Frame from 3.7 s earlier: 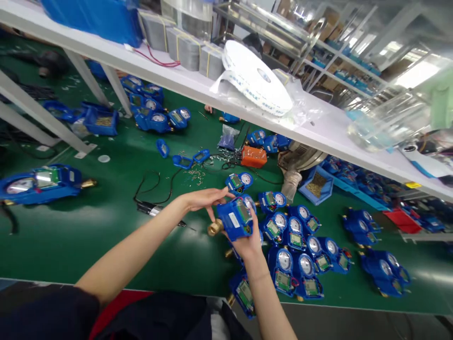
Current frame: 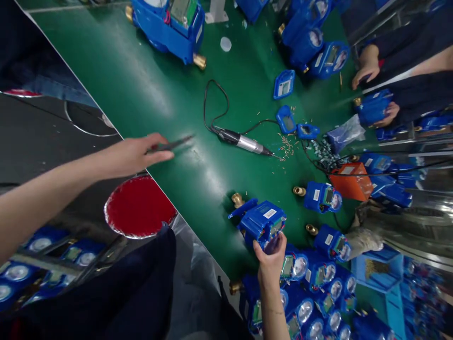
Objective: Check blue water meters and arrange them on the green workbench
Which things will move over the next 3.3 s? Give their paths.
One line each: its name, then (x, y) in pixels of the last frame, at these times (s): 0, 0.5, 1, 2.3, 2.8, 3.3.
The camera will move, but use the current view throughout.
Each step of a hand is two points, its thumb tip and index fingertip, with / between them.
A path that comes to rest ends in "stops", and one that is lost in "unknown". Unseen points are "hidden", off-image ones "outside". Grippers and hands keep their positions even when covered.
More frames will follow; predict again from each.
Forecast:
blue water meter with brass fittings: (262, 225) (266, 229) (267, 229) (263, 235) stops
black-handled pliers: (173, 144) (225, 231) (229, 223) hidden hidden hidden
left hand: (179, 169)/(175, 158) (222, 237)/(226, 226) (225, 230)/(227, 222) unknown
right hand: (255, 240)/(277, 230) (253, 242)/(277, 232) (253, 242)/(277, 233) (249, 250)/(275, 233) stops

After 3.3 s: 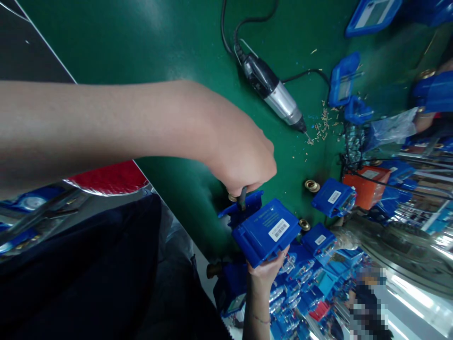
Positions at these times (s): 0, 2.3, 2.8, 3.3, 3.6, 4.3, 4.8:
blue water meter with brass fittings: (265, 232) (257, 225) (238, 222) (239, 219) (243, 227) (290, 216) (307, 242)
right hand: (248, 252)/(279, 232) (245, 251)/(277, 228) (232, 245)/(268, 225) (233, 246)/(270, 227) (232, 251)/(284, 239) outside outside

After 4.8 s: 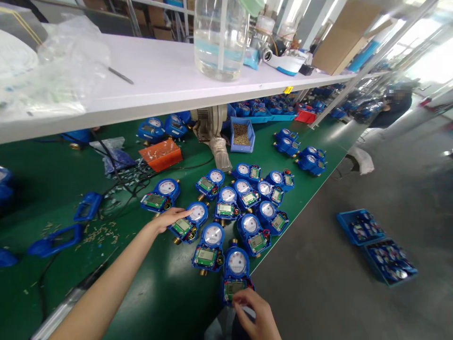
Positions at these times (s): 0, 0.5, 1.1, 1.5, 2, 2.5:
blue water meter with brass fittings: (270, 192) (270, 192) (270, 192) (270, 192) (274, 193) (291, 200)
left hand: (192, 213)/(191, 216) (194, 208)/(192, 210) (230, 240)/(224, 239) (258, 196)/(249, 197) (267, 186)/(260, 184) (284, 194)/(277, 192)
right hand: (236, 303)/(231, 302) (240, 286)/(237, 285) (256, 182)/(255, 184) (273, 176)/(271, 178) (289, 189)/(280, 192) (308, 195)/(295, 199)

